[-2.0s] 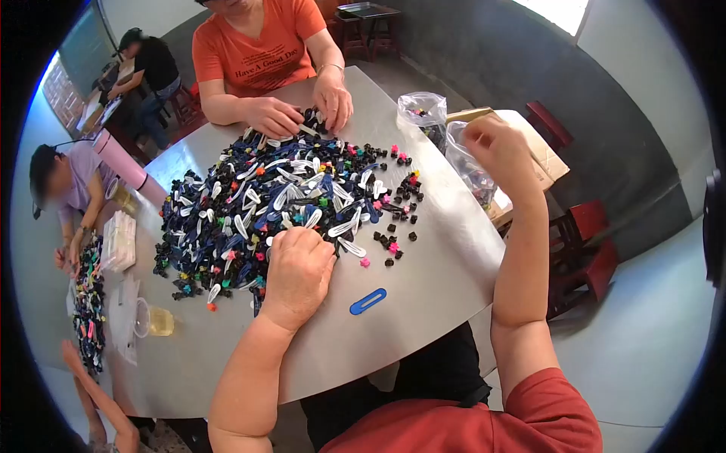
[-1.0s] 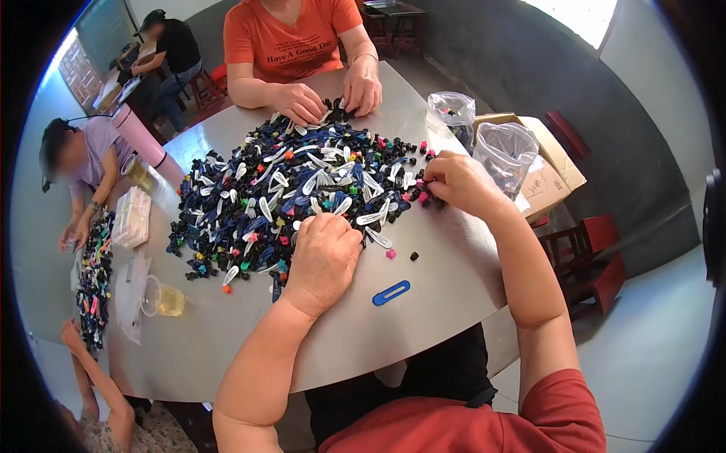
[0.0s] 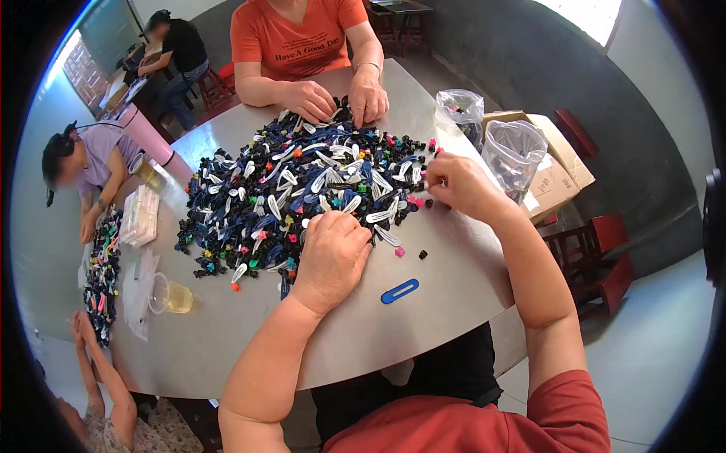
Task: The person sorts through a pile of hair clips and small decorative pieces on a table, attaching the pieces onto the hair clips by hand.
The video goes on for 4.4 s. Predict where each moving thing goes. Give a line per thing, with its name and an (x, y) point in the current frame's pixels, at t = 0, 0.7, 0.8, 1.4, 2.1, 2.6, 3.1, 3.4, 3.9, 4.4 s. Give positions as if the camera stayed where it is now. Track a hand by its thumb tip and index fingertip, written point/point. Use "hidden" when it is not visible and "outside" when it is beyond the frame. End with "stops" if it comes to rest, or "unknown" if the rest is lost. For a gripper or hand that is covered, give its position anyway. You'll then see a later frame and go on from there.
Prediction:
left hand: (368, 247)/(367, 240) (368, 248)/(368, 238) (369, 248)/(369, 238) (377, 251)/(376, 231) (370, 244)/(373, 223) (357, 230)/(359, 222) (361, 233)/(363, 223) (360, 233)/(364, 221) (361, 237)/(364, 221) (389, 260)/(374, 229)
right hand: (436, 187)/(437, 181) (439, 156)/(436, 147) (419, 171)/(413, 156) (396, 216)/(391, 208) (429, 180)/(426, 155) (417, 172)/(414, 166) (526, 127)/(523, 123) (485, 130)/(482, 124) (417, 197)/(403, 184) (427, 192)/(432, 172)

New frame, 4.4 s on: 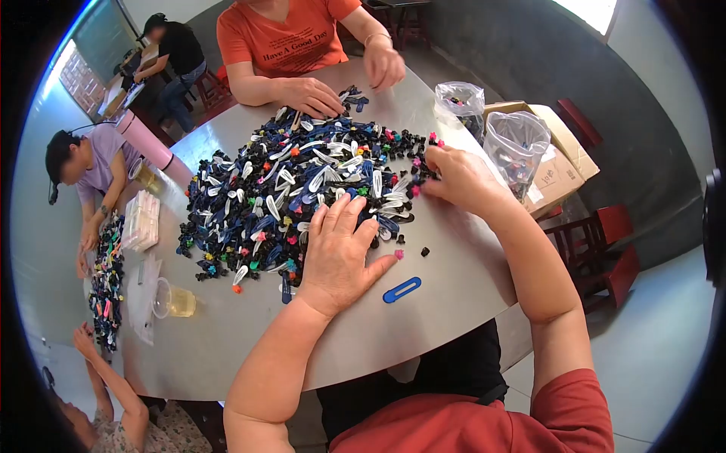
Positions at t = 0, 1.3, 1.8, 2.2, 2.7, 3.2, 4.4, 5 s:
black mini claw clip: (425, 251) (425, 251) (425, 251) (425, 251) (425, 251) (409, 244) hidden hidden
left hand: (390, 259)/(374, 227) (374, 247)/(380, 232) (374, 247)/(378, 231) (374, 246)/(377, 229) (393, 261)/(387, 219) (352, 226)/(348, 203) (380, 245)/(377, 212) (349, 222)/(345, 213)
right hand: (428, 187)/(433, 167) (404, 260)/(402, 217) (426, 194)/(414, 180) (407, 218)/(392, 201) (412, 205)/(384, 198) (419, 240)/(422, 200) (389, 208)/(379, 188) (414, 217)/(423, 208)

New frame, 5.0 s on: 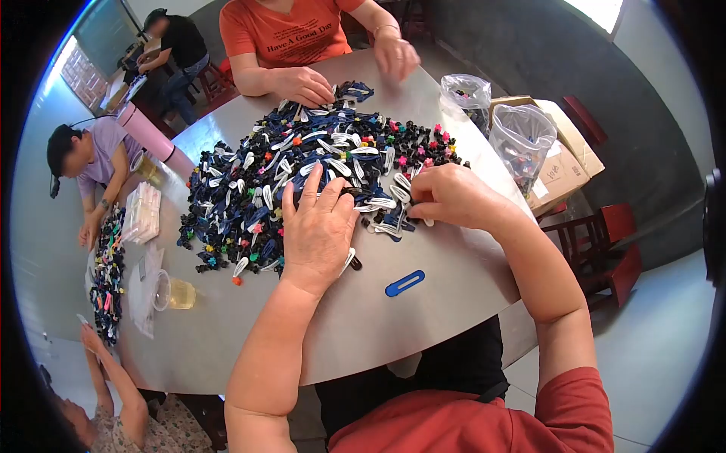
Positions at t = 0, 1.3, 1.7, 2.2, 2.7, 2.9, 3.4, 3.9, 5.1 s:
left hand: (351, 213)/(347, 204) (369, 231)/(371, 223) (367, 231)/(370, 225) (360, 221)/(368, 207) (368, 231)/(378, 218) stops
right hand: (417, 209)/(427, 200) (537, 108)/(540, 105) (427, 181)/(428, 175) (411, 193)/(404, 182) (419, 182)/(416, 176) (470, 122)/(472, 117) (530, 106)/(533, 102) (425, 217)/(434, 205) (473, 136)/(471, 131)

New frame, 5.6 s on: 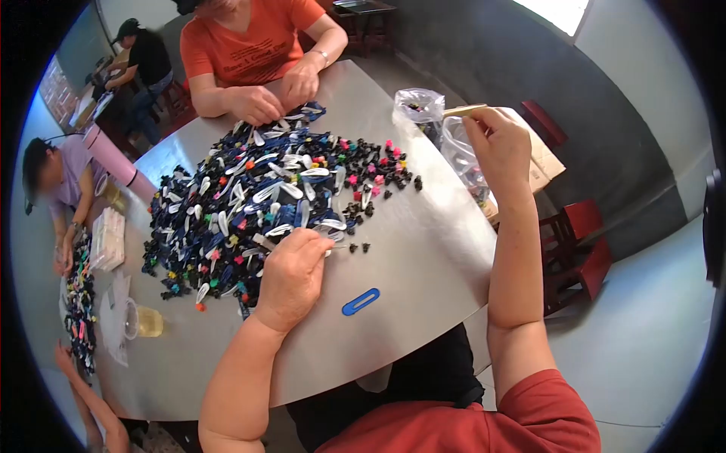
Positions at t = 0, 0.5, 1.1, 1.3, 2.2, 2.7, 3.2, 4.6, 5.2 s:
right hand: (471, 121)/(473, 115) (379, 196)/(360, 193) (374, 199)/(359, 187) (376, 194)/(370, 189) (484, 120)/(485, 115) (417, 149)/(418, 142) (373, 201)/(361, 195) (476, 125)/(475, 119) (347, 228)/(340, 210)

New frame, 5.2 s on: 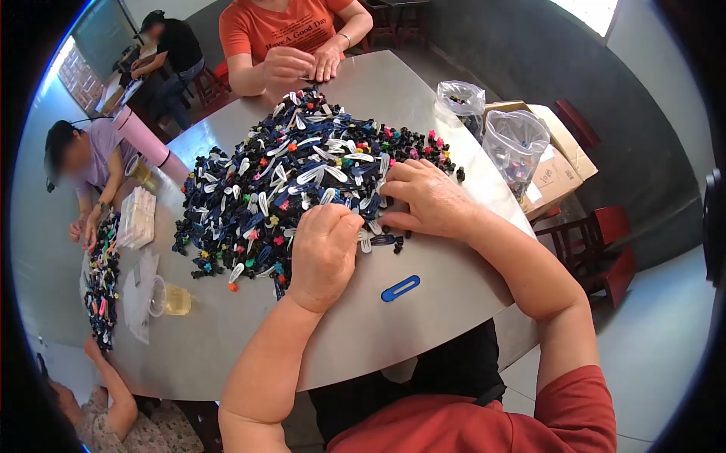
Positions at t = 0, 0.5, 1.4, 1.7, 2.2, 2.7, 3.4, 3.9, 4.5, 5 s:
left hand: (358, 232)/(359, 224) (360, 245)/(371, 218) (367, 243)/(371, 238) (367, 241)/(369, 230) (366, 238)/(335, 195) (357, 212)/(350, 196) (319, 165)/(314, 159) (352, 190)/(358, 175) (351, 193)/(350, 179) (363, 181)/(360, 179)
right hand: (391, 214)/(384, 196) (405, 173)/(406, 169) (532, 118)/(537, 120) (422, 177)/(419, 167) (394, 212)/(389, 209) (411, 178)/(412, 174) (431, 147)/(432, 145) (478, 113)/(480, 109) (528, 119)/(529, 121) (426, 157)/(421, 145)

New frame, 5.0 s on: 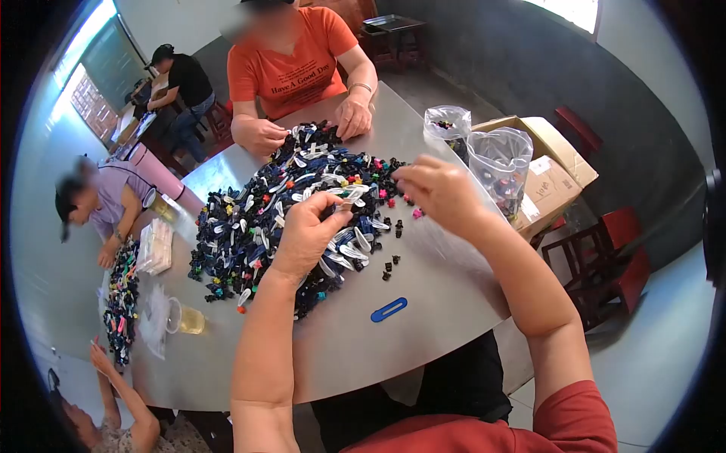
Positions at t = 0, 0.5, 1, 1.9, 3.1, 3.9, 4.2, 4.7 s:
pale slim hair clip: (344, 206) (370, 212) (492, 129) hidden hidden hidden hidden hidden
left hand: (348, 213)/(346, 212) (377, 224)/(371, 222) (367, 222)/(363, 195) (311, 203)/(307, 189) (371, 233)/(368, 211) (388, 242)/(395, 224) (400, 260)/(395, 222) (358, 228)/(343, 197)
right hand: (403, 186)/(398, 176) (378, 221)/(380, 213) (503, 122)/(505, 119) (406, 199)/(410, 164) (341, 157)/(345, 151) (307, 217)/(310, 212) (355, 177)/(359, 175) (383, 198)/(380, 201)

